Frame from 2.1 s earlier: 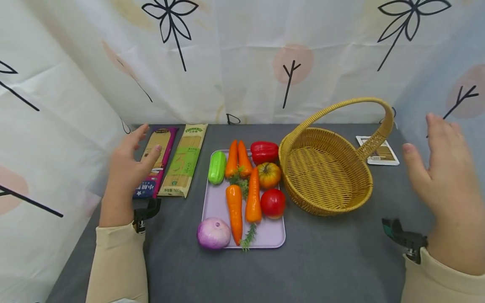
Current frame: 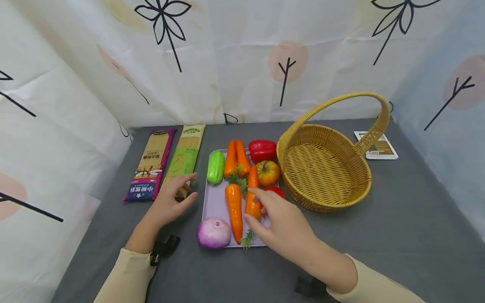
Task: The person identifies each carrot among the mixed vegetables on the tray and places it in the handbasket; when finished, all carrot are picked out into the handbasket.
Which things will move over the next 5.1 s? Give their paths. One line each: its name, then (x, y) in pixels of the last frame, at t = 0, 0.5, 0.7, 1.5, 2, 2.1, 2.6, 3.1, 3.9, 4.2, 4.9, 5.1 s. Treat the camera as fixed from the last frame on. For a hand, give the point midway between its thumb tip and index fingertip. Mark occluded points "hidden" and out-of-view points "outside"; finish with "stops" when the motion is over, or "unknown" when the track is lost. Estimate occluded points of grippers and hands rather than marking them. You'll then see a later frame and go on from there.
orange carrot with green top: (234, 211) (234, 211) (234, 211) (232, 209) (233, 207) (234, 205) (237, 191) (265, 165) (367, 131) (387, 130) (374, 132) (366, 134)
left hand: (195, 186) (201, 191) (203, 193) (207, 199) stops
right hand: (247, 205) (233, 222) (233, 223) (226, 229) (228, 227) (229, 225) (237, 206) (279, 177) (384, 147) (411, 141) (393, 152) (383, 153)

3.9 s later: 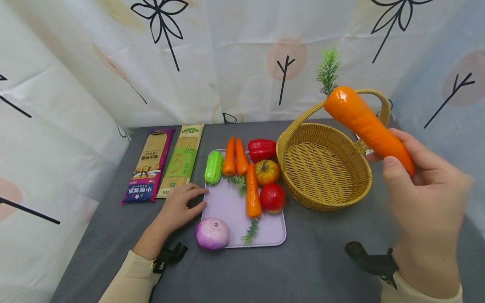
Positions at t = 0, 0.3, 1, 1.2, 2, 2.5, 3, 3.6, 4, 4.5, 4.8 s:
orange carrot with green top: (368, 128) (388, 127) (374, 129) (366, 132) (313, 152) (301, 165) (296, 175) stops
right hand: (385, 144) (412, 138) (394, 150) (384, 151) (329, 162) (309, 177) (304, 190) (309, 173) (319, 160) (333, 155) (323, 162)

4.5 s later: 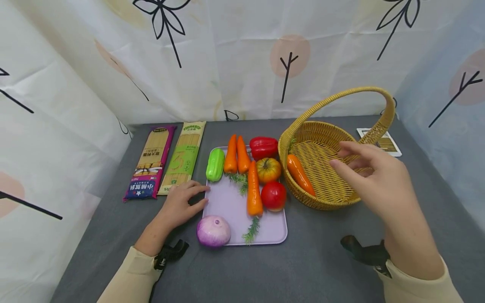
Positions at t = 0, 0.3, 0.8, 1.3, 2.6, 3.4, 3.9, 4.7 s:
orange carrot with green top: (255, 191) (255, 191) (255, 191) (255, 191) (250, 191) (250, 190) (246, 184) (275, 157)
right hand: (335, 153) (326, 161) (288, 188) (253, 212) (250, 211) (248, 217) (250, 210) (286, 186)

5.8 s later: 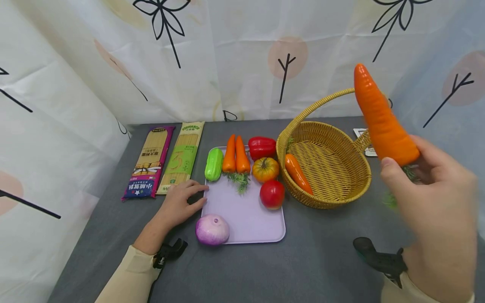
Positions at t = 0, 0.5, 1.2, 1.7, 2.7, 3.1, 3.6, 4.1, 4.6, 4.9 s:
orange carrot with green top: (383, 120) (411, 123) (378, 135) (333, 143) (306, 166) stops
right hand: (391, 148) (426, 146) (394, 153) (346, 156) (312, 178) (315, 173) (321, 150) (308, 147) (256, 157) (238, 165)

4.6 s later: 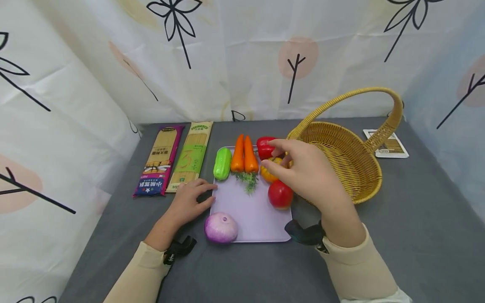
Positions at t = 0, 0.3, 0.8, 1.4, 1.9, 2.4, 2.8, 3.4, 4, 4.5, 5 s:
orange carrot with green top: (250, 155) (250, 155) (250, 155) (250, 153) (247, 156) (247, 154) (246, 155) (243, 126) (263, 107) (295, 107) (348, 107)
right hand: (266, 157) (247, 164) (240, 164) (251, 168) (248, 178) (249, 178) (251, 175) (256, 152) (288, 138) (327, 137) (378, 138)

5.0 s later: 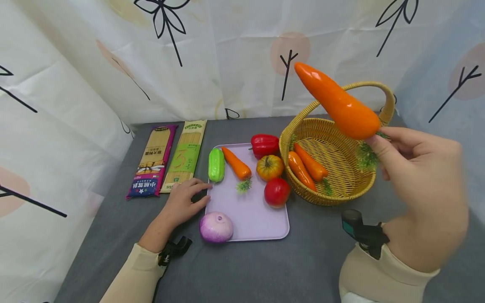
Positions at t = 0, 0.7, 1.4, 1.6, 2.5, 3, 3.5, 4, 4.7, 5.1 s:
orange carrot with green top: hidden (379, 124) (359, 129) (348, 130) (320, 147) (313, 154) stops
right hand: (371, 134) (419, 152) (393, 149) (379, 148) (344, 163) (336, 168) (340, 152) (349, 139) (321, 140) (280, 152)

